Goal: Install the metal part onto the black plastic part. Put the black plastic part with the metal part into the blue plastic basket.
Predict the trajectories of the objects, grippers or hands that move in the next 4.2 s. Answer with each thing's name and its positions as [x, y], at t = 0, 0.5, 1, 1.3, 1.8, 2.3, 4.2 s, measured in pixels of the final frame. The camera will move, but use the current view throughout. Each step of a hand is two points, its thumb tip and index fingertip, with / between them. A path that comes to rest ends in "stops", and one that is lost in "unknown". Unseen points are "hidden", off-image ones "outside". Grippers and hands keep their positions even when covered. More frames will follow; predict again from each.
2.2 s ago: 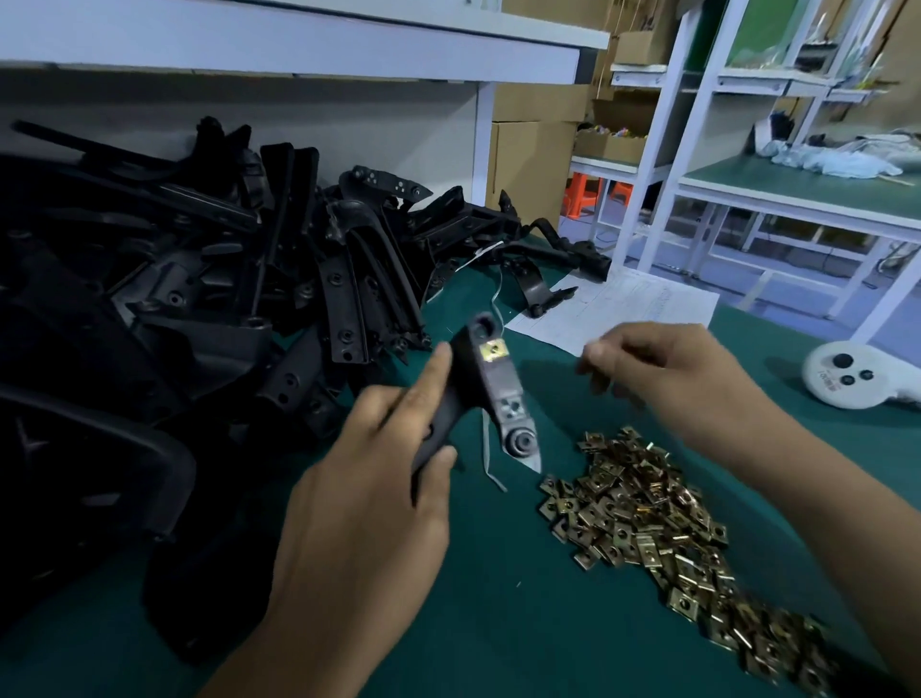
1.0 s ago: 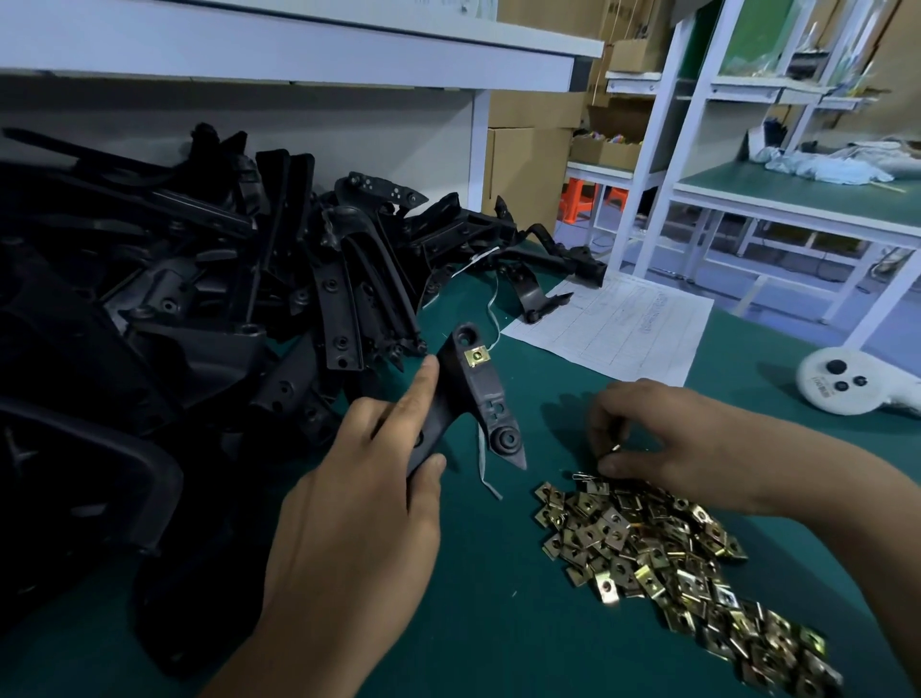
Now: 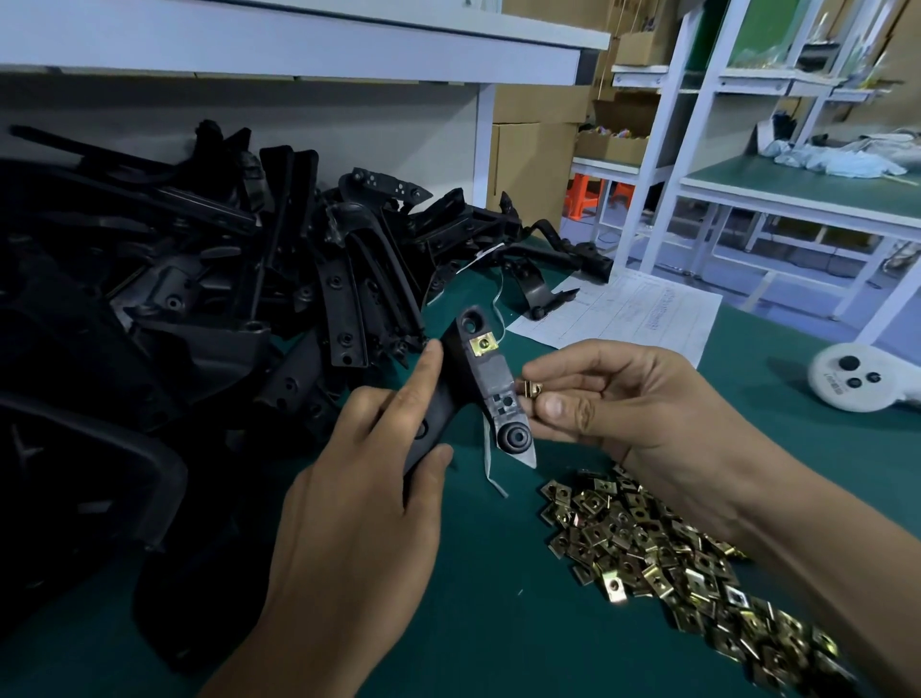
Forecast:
black plastic bracket: [465, 377] [467, 377] [466, 378] [460, 376] [466, 377] [487, 398] hidden
brass metal clip: [532, 389] [530, 404] [526, 390] [523, 390] [526, 394] [538, 419] hidden
left hand: [457, 452]/[445, 340] [461, 455]/[446, 342] [460, 452]/[445, 343] [459, 450]/[438, 340] [460, 455]/[442, 342] [463, 469]/[466, 354] unknown
right hand: [551, 415]/[527, 384] [542, 434]/[514, 390] [546, 389]/[511, 381] [544, 407]/[513, 385] [546, 414]/[516, 389] [554, 418]/[524, 407] unknown

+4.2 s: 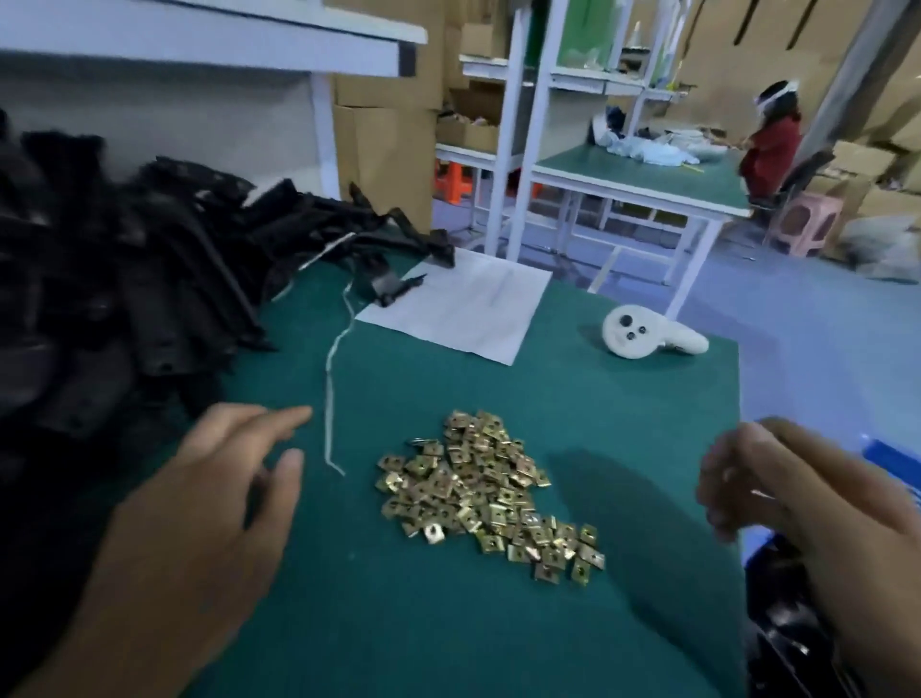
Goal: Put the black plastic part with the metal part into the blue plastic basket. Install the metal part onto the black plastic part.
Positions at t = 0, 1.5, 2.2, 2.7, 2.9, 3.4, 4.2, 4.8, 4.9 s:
black plastic bracket: hidden [316, 382] [358, 463] [196, 340] [232, 357] [288, 385] [296, 387] [309, 392] [312, 394]
brass metal clip: hidden hidden hidden [402, 383] [390, 363] [357, 341] [360, 353] [372, 365] [379, 369]

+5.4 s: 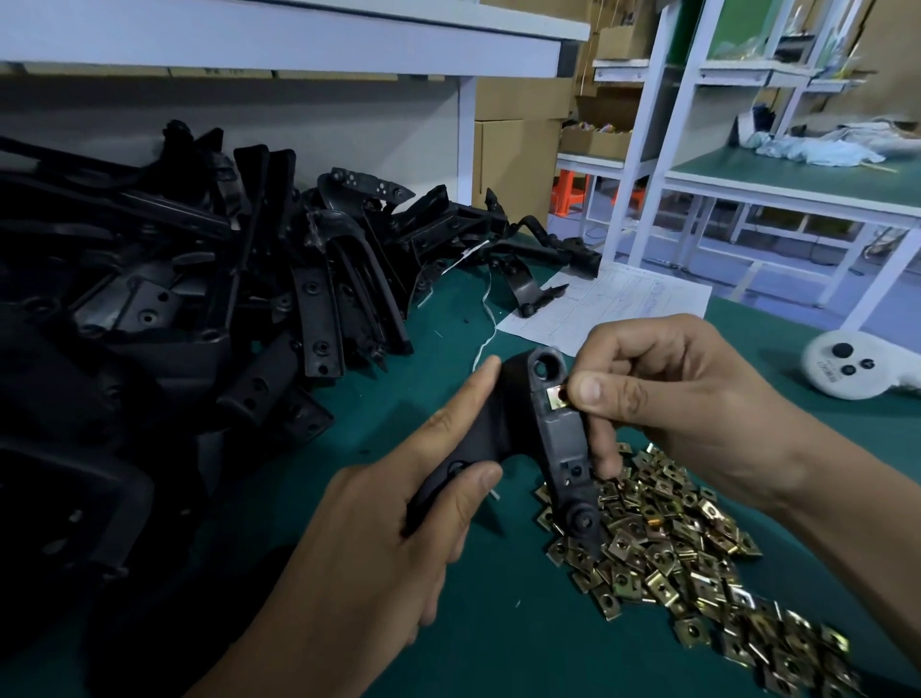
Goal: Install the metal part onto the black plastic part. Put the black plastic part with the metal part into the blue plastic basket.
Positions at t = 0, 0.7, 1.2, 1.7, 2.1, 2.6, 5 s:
black plastic bracket: [511, 422] [450, 385] [452, 385] [453, 387] [454, 387] [458, 388] hidden
brass metal clip: [558, 397] [489, 345] [491, 349] [489, 350] [490, 350] [494, 353] hidden
left hand: [498, 479]/[505, 368] [471, 460]/[423, 328] [475, 462]/[432, 327] [475, 460]/[437, 334] [475, 464]/[446, 339] [484, 476]/[449, 340] [473, 519]/[493, 515]
right hand: [578, 376]/[577, 404] [545, 482]/[550, 467] [560, 421]/[558, 418] [573, 410]/[552, 377] [552, 418]/[543, 379] [560, 422]/[555, 384] outside

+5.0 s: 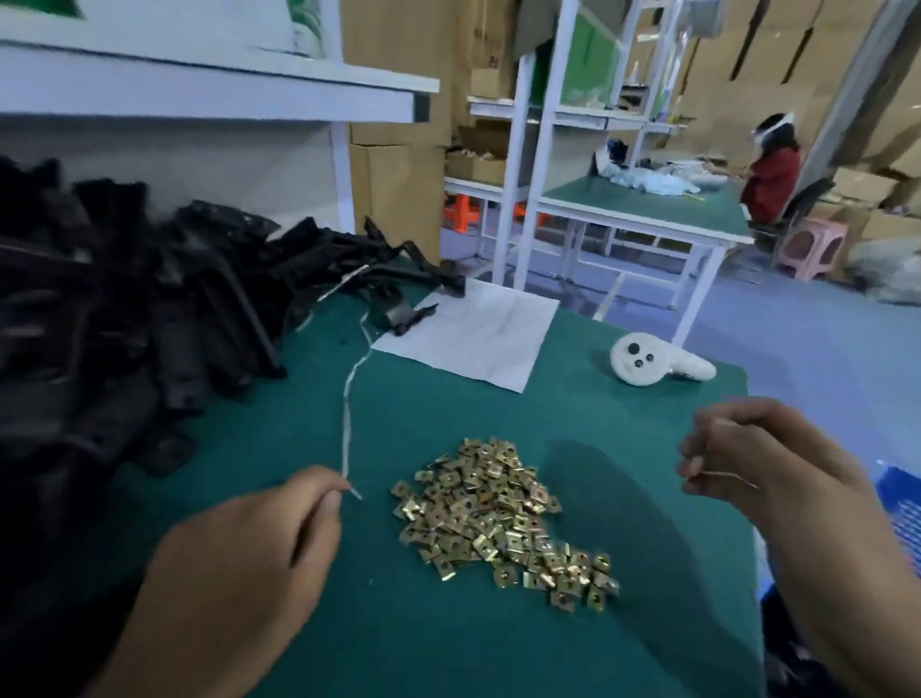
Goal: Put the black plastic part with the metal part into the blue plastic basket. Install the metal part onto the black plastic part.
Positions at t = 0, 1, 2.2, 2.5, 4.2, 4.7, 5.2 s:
black plastic bracket: hidden [239, 394] [342, 437] [322, 428] hidden hidden hidden
left hand: [326, 517]/[345, 511] [245, 463]/[279, 430] [327, 485]/[323, 407] [316, 468]/[299, 377] unknown
right hand: [710, 435]/[698, 437] [327, 470]/[341, 484] [384, 431]/[385, 422] [389, 369]/[381, 359] unknown

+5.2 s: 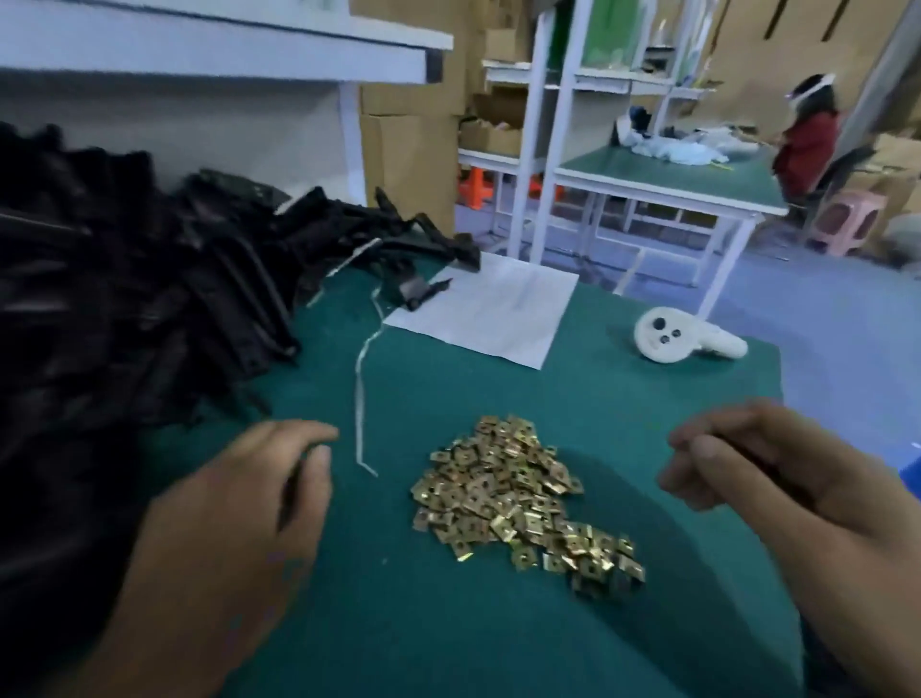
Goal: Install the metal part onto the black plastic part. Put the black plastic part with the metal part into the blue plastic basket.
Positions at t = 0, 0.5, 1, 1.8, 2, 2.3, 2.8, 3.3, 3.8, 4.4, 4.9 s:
black plastic bracket: hidden [209, 346] [196, 388] [327, 398] [342, 403] [342, 401] [359, 414] [350, 406] [344, 407] [343, 404] [339, 399]

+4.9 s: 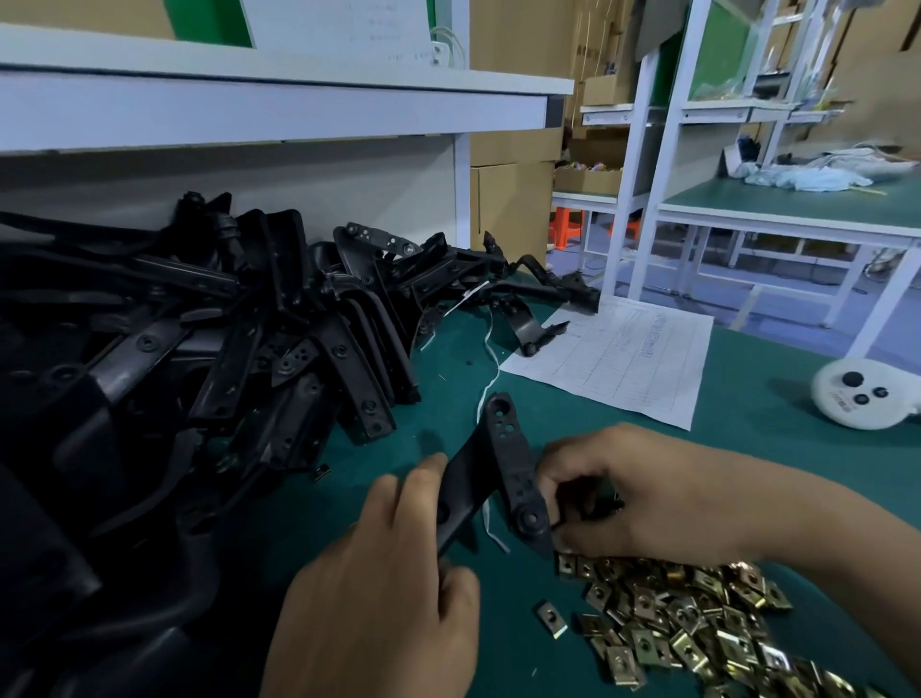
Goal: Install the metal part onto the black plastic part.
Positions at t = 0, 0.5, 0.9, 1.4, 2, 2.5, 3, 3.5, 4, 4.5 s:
black plastic bracket: [482, 462] [478, 434] [486, 443] [518, 476] [515, 458] [465, 426] [455, 426] [450, 425] [456, 429] [449, 422]
brass metal clip: hidden [523, 407] [529, 415] [569, 434] [541, 417] [488, 384] [476, 385] [471, 383] [478, 387] [468, 381]
brass metal clip: hidden hidden hidden hidden [570, 571] [559, 571] [533, 438] [518, 416] [517, 432] [507, 429]
left hand: [471, 533]/[450, 424] [457, 571]/[467, 414] [460, 592]/[474, 422] [477, 589]/[539, 460] [478, 565]/[523, 445] [459, 530]/[458, 398] [457, 526]/[463, 404] [453, 521]/[453, 402] [465, 526]/[466, 403] [459, 521]/[465, 407]
right hand: [551, 533]/[542, 530] [536, 415]/[512, 408] [544, 421]/[524, 415] [577, 427]/[532, 388] [561, 414]/[537, 402] [557, 583]/[549, 548] [544, 458]/[532, 434] [533, 403]/[525, 436] [526, 423]/[517, 430] [529, 427]/[510, 424]

